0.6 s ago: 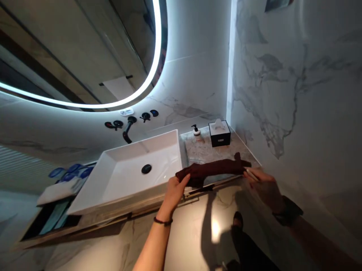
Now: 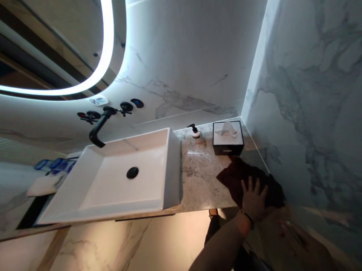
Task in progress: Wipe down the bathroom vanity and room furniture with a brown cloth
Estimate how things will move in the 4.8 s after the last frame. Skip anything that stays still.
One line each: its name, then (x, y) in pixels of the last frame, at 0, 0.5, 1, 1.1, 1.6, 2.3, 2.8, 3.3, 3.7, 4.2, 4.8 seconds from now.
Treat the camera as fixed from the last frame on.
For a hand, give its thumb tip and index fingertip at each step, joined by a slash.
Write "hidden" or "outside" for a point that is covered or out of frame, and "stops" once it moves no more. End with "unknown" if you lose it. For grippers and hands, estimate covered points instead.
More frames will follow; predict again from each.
brown cloth: (249, 183) (194, 164) (197, 170) (208, 179) (187, 168) (182, 150) stops
small white pen-like stick: (295, 233) (254, 182) (228, 149) (227, 148) (236, 144) (250, 136) (245, 132) (246, 132) (224, 144) (235, 138) (236, 142)
white tissue sheet: (227, 129) (227, 129) (227, 129) (227, 129) (232, 137) (230, 138) (227, 137) (228, 136) (222, 138) (225, 140) (229, 140)
left hand: (276, 206)/(268, 184) (198, 172)/(198, 162) (208, 185)/(210, 172) (216, 197)/(222, 186) (192, 175)/(192, 168) (216, 143)/(222, 142) (217, 141)/(218, 140) (215, 138)/(216, 141) (216, 136)/(218, 139) (221, 146)/(226, 141) (223, 144)/(229, 142)
right hand: (283, 229)/(277, 224) (258, 201)/(255, 203) (230, 151)/(227, 141) (231, 149)/(227, 139) (241, 154)/(231, 144) (243, 136)/(244, 139) (238, 133)/(238, 135) (238, 134)/(239, 137) (228, 145)/(220, 138) (229, 138)/(228, 142) (232, 142)/(231, 144)

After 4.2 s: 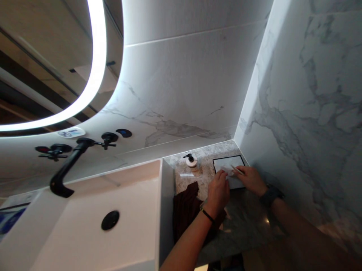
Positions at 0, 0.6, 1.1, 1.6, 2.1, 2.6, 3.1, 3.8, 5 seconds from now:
left hand: (225, 181)/(229, 174) (226, 177)/(231, 173) (224, 173)/(227, 173) (222, 169)/(223, 170) (227, 173)/(227, 174) (225, 176)/(226, 173) (223, 175)/(227, 175) (224, 173)/(230, 167) (222, 174)/(227, 166)
right hand: (233, 171)/(232, 174) (237, 176)/(235, 177) (242, 178)/(234, 174) (244, 178)/(237, 173) (244, 177)/(237, 174) (242, 176)/(235, 174) (248, 179)/(236, 173) (247, 174)/(235, 167) (245, 175)/(235, 166)

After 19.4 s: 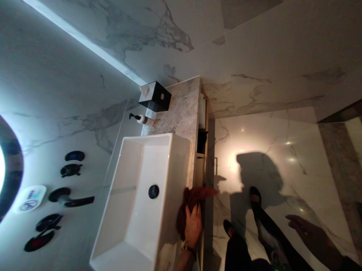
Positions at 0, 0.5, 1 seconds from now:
brown cloth: (192, 205) (206, 173) (213, 238)
left hand: (196, 217)/(201, 204) (210, 172)/(208, 165) (223, 254)/(219, 236)

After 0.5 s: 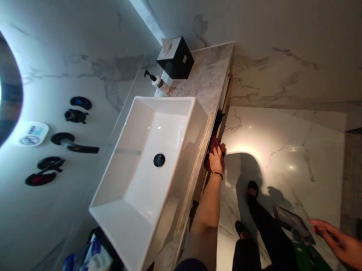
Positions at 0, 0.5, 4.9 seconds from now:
brown cloth: (214, 153) (207, 214) outside
left hand: (219, 153)/(217, 146) (214, 230)/(212, 214) outside/(192, 267)
right hand: (319, 231)/(311, 224) (288, 263)/(284, 250) (194, 224)/(194, 217)

